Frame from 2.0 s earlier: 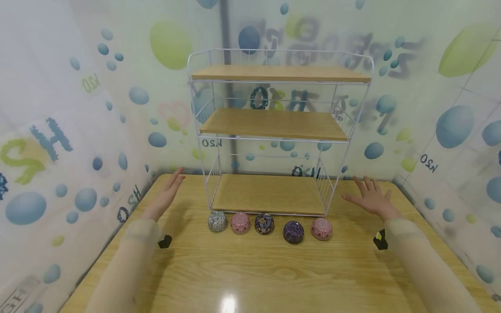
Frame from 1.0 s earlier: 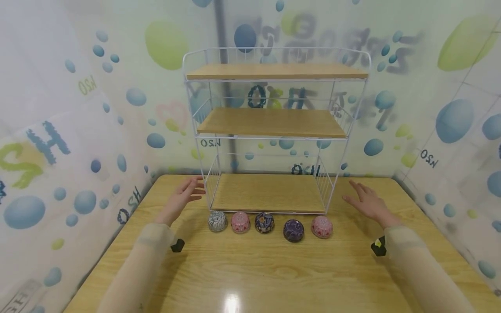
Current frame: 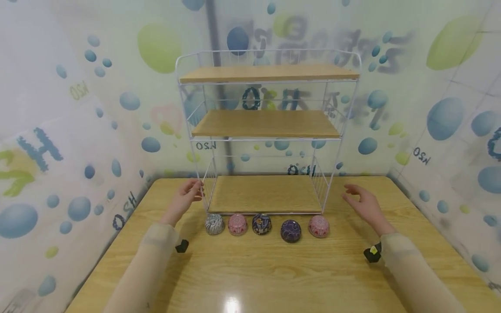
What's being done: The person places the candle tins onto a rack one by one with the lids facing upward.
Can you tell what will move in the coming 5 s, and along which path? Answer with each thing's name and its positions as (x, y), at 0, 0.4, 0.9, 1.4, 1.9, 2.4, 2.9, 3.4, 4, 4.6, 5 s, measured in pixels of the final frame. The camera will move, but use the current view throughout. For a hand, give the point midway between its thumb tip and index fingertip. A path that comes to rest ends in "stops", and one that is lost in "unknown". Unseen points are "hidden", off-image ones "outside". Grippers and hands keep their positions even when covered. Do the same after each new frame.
pink heart-patterned candle tin: (319, 226) (319, 226) (319, 226) (319, 226) (319, 226) (319, 226) (321, 221) (321, 221) (320, 215) stops
right hand: (341, 190) (333, 199) (317, 215) (311, 225) (311, 228) (312, 228) (313, 223) (313, 222) (313, 216) stops

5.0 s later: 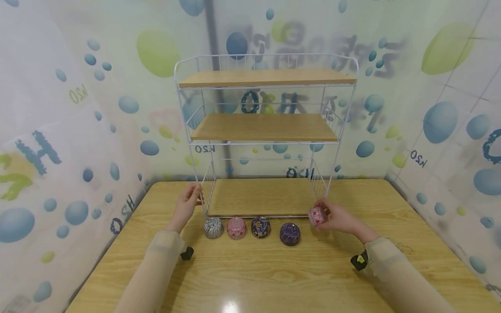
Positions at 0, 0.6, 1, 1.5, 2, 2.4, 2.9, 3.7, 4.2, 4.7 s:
pink heart-patterned candle tin: (317, 217) (318, 214) (317, 213) (317, 212) (316, 212) (316, 210) (316, 207) (317, 206) stops
right hand: (311, 218) (311, 215) (310, 214) (310, 214) (310, 213) (311, 210) (310, 207) stops

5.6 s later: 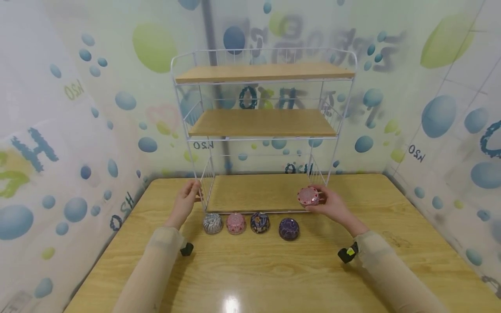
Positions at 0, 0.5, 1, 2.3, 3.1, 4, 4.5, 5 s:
pink heart-patterned candle tin: (308, 197) (304, 193) (297, 191) (272, 181) (265, 172) (256, 160) (242, 150) (231, 130)
right hand: (304, 198) (299, 194) (292, 191) (267, 182) (259, 173) (250, 161) (236, 151) (226, 132)

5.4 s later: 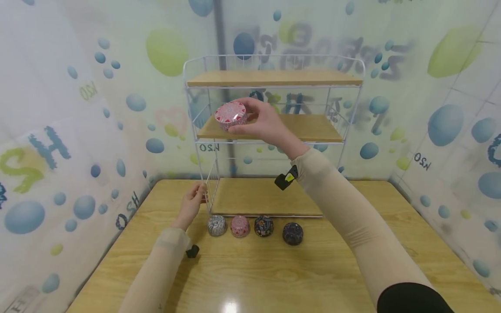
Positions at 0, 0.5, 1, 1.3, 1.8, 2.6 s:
pink heart-patterned candle tin: (231, 116) (230, 99) (228, 83) (225, 77) (226, 69) (223, 67)
right hand: (227, 117) (224, 100) (222, 84) (220, 78) (219, 71) (216, 70)

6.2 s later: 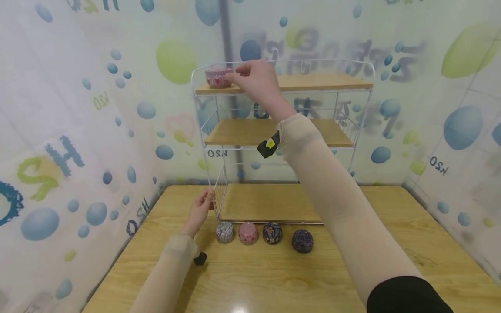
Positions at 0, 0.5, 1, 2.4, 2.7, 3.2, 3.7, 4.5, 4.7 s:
right hand: (226, 72) (245, 80) (260, 118) (288, 205) (288, 222) (293, 237) stops

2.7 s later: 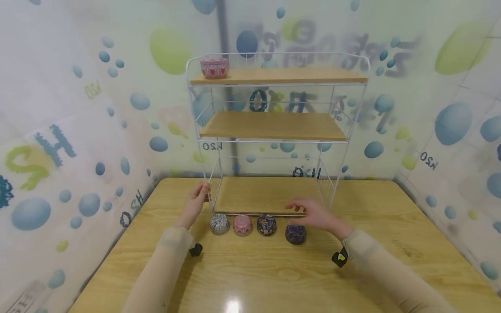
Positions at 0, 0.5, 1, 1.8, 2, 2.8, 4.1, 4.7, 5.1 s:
purple patterned candle tin: (295, 233) (295, 233) (296, 232) (296, 233) (296, 233) (294, 220) (293, 208) (291, 204) (291, 203)
right hand: (282, 215) (287, 230) (286, 234) (288, 234) (288, 234) (287, 223) (285, 210) (284, 207) (283, 205)

